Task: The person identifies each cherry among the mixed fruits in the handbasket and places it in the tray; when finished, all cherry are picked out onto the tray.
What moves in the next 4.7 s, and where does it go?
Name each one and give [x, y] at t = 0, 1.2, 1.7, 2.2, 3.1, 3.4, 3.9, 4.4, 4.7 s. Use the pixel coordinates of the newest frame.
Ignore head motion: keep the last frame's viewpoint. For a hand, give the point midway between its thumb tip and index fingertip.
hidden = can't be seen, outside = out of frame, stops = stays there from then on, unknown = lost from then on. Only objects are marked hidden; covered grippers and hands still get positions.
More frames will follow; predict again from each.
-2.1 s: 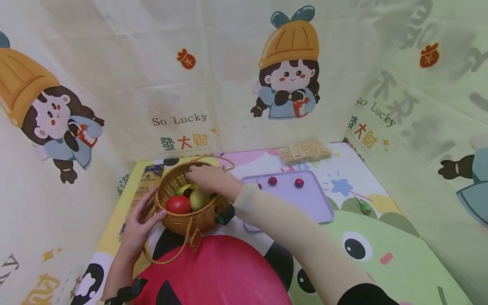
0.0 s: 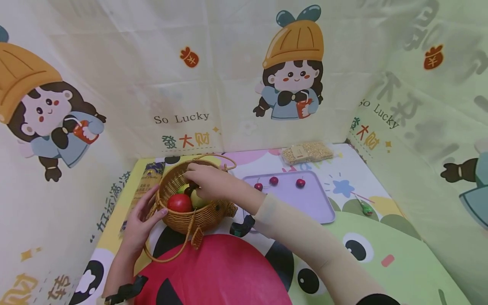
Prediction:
dark red cherry: [192, 184] [244, 188] [270, 193] [284, 204] stops
right hand: [191, 187] [241, 192] [269, 198] [282, 208] [284, 208] [282, 202] [262, 186] [236, 175] [216, 176]

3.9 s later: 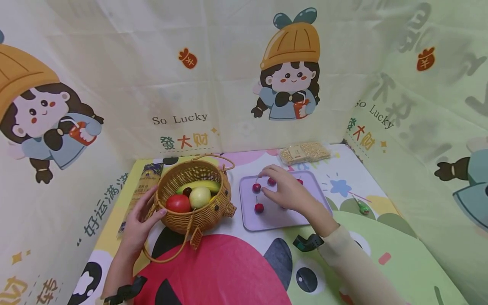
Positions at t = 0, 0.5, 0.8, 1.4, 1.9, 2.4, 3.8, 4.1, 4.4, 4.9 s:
red cherry: [187, 191] [187, 191] [187, 191] [187, 191] hidden hidden [217, 180] [244, 182] [265, 181] [291, 189]
right hand: [260, 185] [234, 175] [215, 176] [181, 187] [179, 195] [180, 199] [211, 187] [240, 187] [263, 186] [290, 193]

